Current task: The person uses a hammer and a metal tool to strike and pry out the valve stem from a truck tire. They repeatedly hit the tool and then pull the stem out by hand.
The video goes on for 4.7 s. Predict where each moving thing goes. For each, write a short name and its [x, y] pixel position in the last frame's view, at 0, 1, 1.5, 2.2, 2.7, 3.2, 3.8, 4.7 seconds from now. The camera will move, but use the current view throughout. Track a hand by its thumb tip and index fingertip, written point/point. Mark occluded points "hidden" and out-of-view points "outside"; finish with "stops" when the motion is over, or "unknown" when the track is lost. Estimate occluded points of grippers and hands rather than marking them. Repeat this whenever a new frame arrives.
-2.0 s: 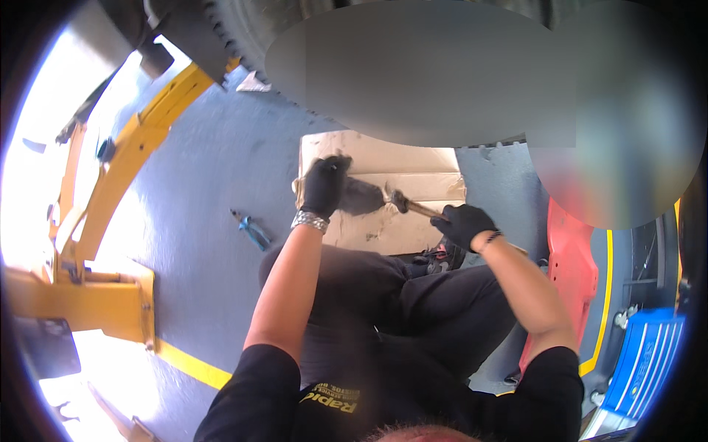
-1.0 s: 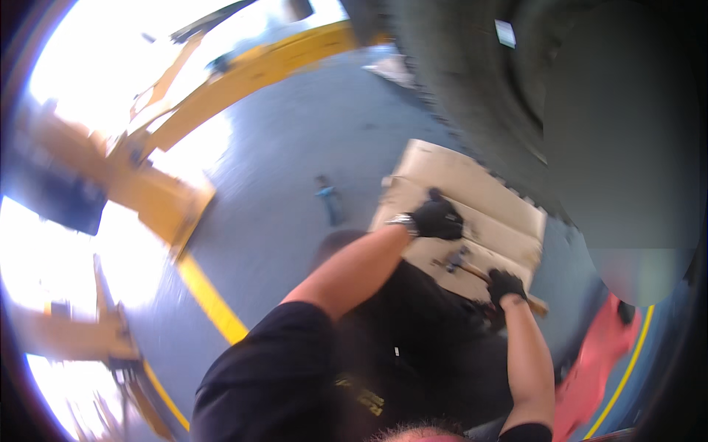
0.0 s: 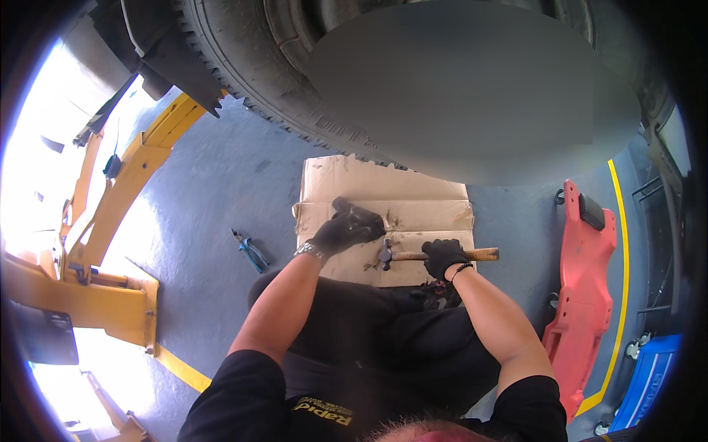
ball-peen hammer with wooden handle: [425, 256] [423, 263] [420, 263] [423, 263] [467, 231] [526, 181] [551, 190] [555, 181]
small metal chisel: hidden hidden [535, 158] [458, 29] [486, 44] [483, 39] [491, 42] [491, 34]
left hand: [366, 234]/[359, 221] [366, 220]/[369, 208] [527, 157]/[522, 141] [547, 87]/[543, 61] [534, 71]/[543, 66] [521, 64]/[533, 50] [531, 62]/[529, 48] [527, 47]/[536, 39]
right hand: [426, 262]/[427, 251] [424, 270]/[426, 259] [422, 271]/[422, 259] [421, 270]/[423, 261] [468, 249]/[469, 242] [562, 162]/[517, 160] [589, 161]/[540, 158] [595, 147]/[541, 145]

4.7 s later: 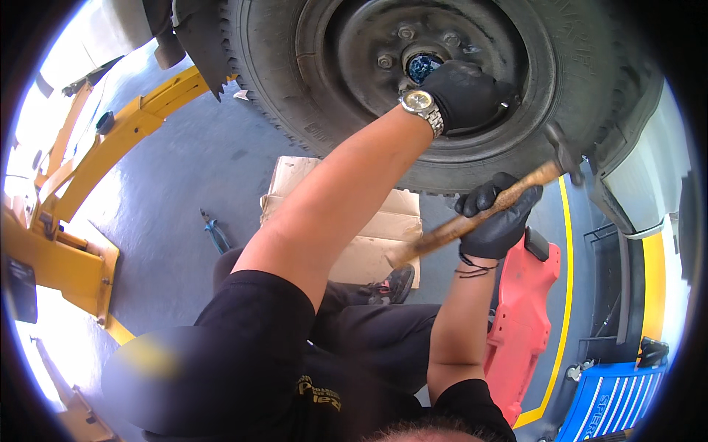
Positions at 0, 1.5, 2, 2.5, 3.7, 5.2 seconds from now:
ball-peen hammer with wooden handle: [494, 206] [484, 227] [485, 212] [481, 213] [461, 228] [454, 213]
small metal chisel: [470, 85] [469, 95] [473, 96] [471, 95] [463, 103] [458, 98]
left hand: [497, 101]/[507, 95] [497, 117]/[499, 110] [502, 117]/[506, 106] [499, 109]/[506, 103] [481, 121]/[489, 120] [482, 117]/[495, 108]
right hand: [533, 184]/[488, 178] [522, 217]/[495, 199] [525, 192]/[488, 183] [525, 190]/[485, 183] [513, 222]/[488, 200] [503, 201]/[466, 190]

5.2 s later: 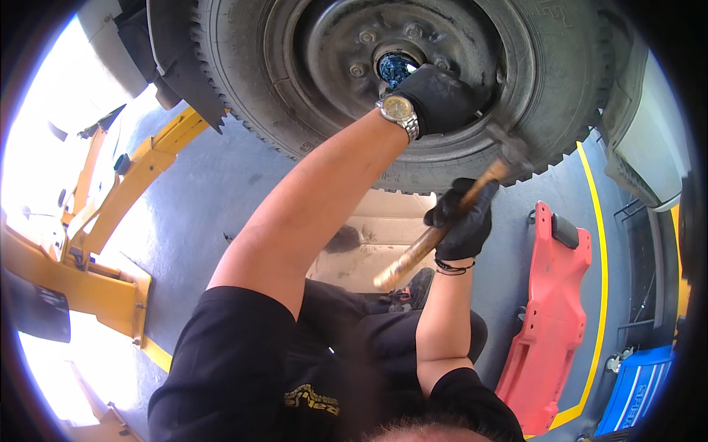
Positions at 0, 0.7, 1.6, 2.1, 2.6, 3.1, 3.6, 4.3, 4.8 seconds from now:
ball-peen hammer with wooden handle: [456, 212] [473, 209] [447, 211] [456, 214] [446, 212] [457, 207] [474, 203] [480, 203] [489, 196]
small metal chisel: [442, 90] [449, 81] [444, 96] [447, 95] [444, 92] [450, 88] [449, 80] [450, 79] [447, 68]
left hand: [471, 104]/[484, 92] [474, 88]/[486, 78] [473, 110]/[479, 105] [471, 108]/[485, 97] [474, 104]/[486, 93] [478, 98]/[490, 85] [477, 91]/[488, 78] [475, 84]/[480, 76] [470, 73]/[478, 65]
right hand: [507, 192]/[465, 185] [520, 170]/[480, 175] [500, 206]/[465, 190] [502, 188]/[463, 184] [499, 185]/[459, 184] [505, 178]/[467, 179] [519, 165]/[481, 170] [525, 162]/[488, 172] [530, 141]/[495, 161]

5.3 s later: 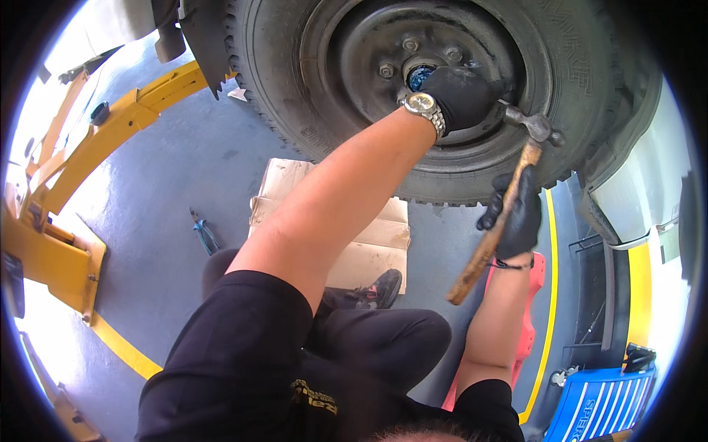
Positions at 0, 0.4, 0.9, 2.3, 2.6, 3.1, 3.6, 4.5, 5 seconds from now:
ball-peen hammer with wooden handle: [502, 217] [518, 259] [465, 262] [456, 263] [454, 261] [444, 244] [434, 212] [441, 224] [435, 262]
small metal chisel: [467, 88] [476, 98] [332, 250] [451, 129] [449, 126] [456, 124] [453, 122] [453, 114] [362, 251]
left hand: [493, 99]/[511, 89] [491, 108]/[508, 96] [348, 247]/[347, 248] [466, 158]/[478, 157] [470, 156]/[477, 151] [469, 140]/[477, 133] [471, 142]/[480, 134] [470, 136]/[479, 126] [361, 245]/[355, 245]
right hand: [543, 174]/[506, 184] [566, 231]/[528, 227] [496, 258]/[471, 247] [473, 249]/[460, 256] [469, 247]/[455, 254] [476, 248]/[451, 232] [469, 223]/[441, 202] [479, 212]/[441, 208] [474, 255]/[459, 251]

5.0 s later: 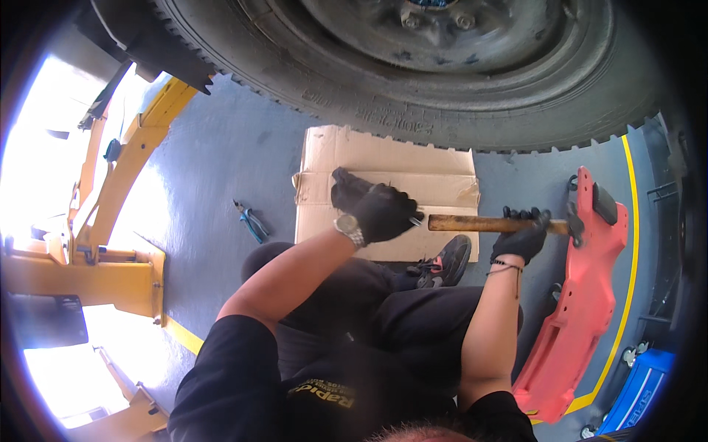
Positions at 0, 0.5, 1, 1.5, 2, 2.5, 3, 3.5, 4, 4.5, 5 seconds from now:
ball-peen hammer with wooden handle: [503, 225] [419, 208] [371, 224] stops
small metal chisel: [414, 220] [328, 166] [328, 161] [352, 167] [340, 162] [328, 157] [353, 170] [359, 161] [340, 155] [351, 161] [371, 177]
dark rag: [350, 189] [350, 189] [354, 178] [344, 192] [359, 193] [344, 182] [357, 184] [366, 193] [387, 155] outside outside
left hand: [411, 214]/[405, 214] [328, 144]/[338, 152] [325, 143]/[333, 148] [350, 148]/[364, 152] [381, 154]/[382, 161] [328, 136]/[335, 136] [366, 169]/[373, 174] [368, 174]/[373, 175] [353, 157]/[351, 159] [357, 170]/[364, 164] [379, 182]/[374, 189]
right hand: [549, 212]/[531, 209] [439, 184]/[455, 182] [384, 181]/[382, 178] [404, 173]/[374, 161] [399, 188]/[387, 186] [423, 168]/[393, 147] [416, 164]/[392, 148] [419, 188]/[405, 168] [472, 158]/[462, 142] outside [448, 1]/outside

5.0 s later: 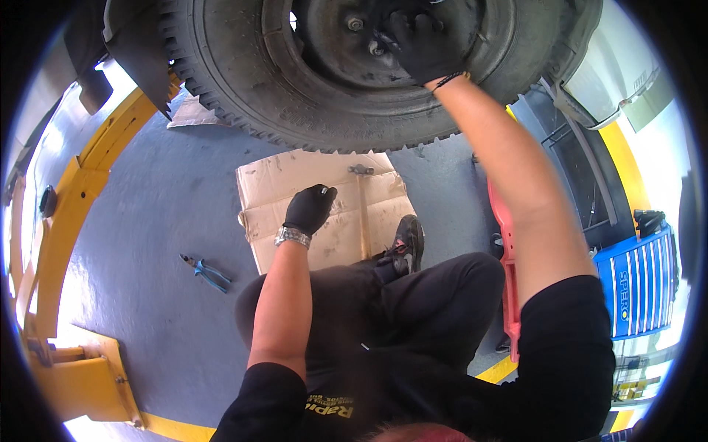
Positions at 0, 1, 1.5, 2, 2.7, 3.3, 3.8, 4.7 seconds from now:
ball-peen hammer with wooden handle: [364, 212] [364, 212] [364, 212] [364, 212] [364, 212] [364, 212] [360, 210] [387, 218]
small metal chisel: [324, 191] [319, 191] [333, 192] [341, 201] [318, 188] [269, 167] [252, 159] [402, 10]
dark rag: [405, 31] [390, 22] [393, 28] [404, 23] [385, 44] [344, 186] [290, 205] [290, 205]
left hand: [335, 192]/[327, 202] [328, 191]/[321, 201] [343, 194]/[336, 200] [339, 209]/[340, 208] [324, 187]/[317, 202] [275, 169]/[269, 169] [249, 160]/[262, 155] outside
right hand: [397, 35]/[401, 18] [414, 6]/[428, 18] [399, 10]/[426, 21] [412, 36]/[406, 16] [393, 24]/[408, 7] [343, 191]/[336, 172] [347, 208]/[364, 197] [369, 209]/[370, 216]

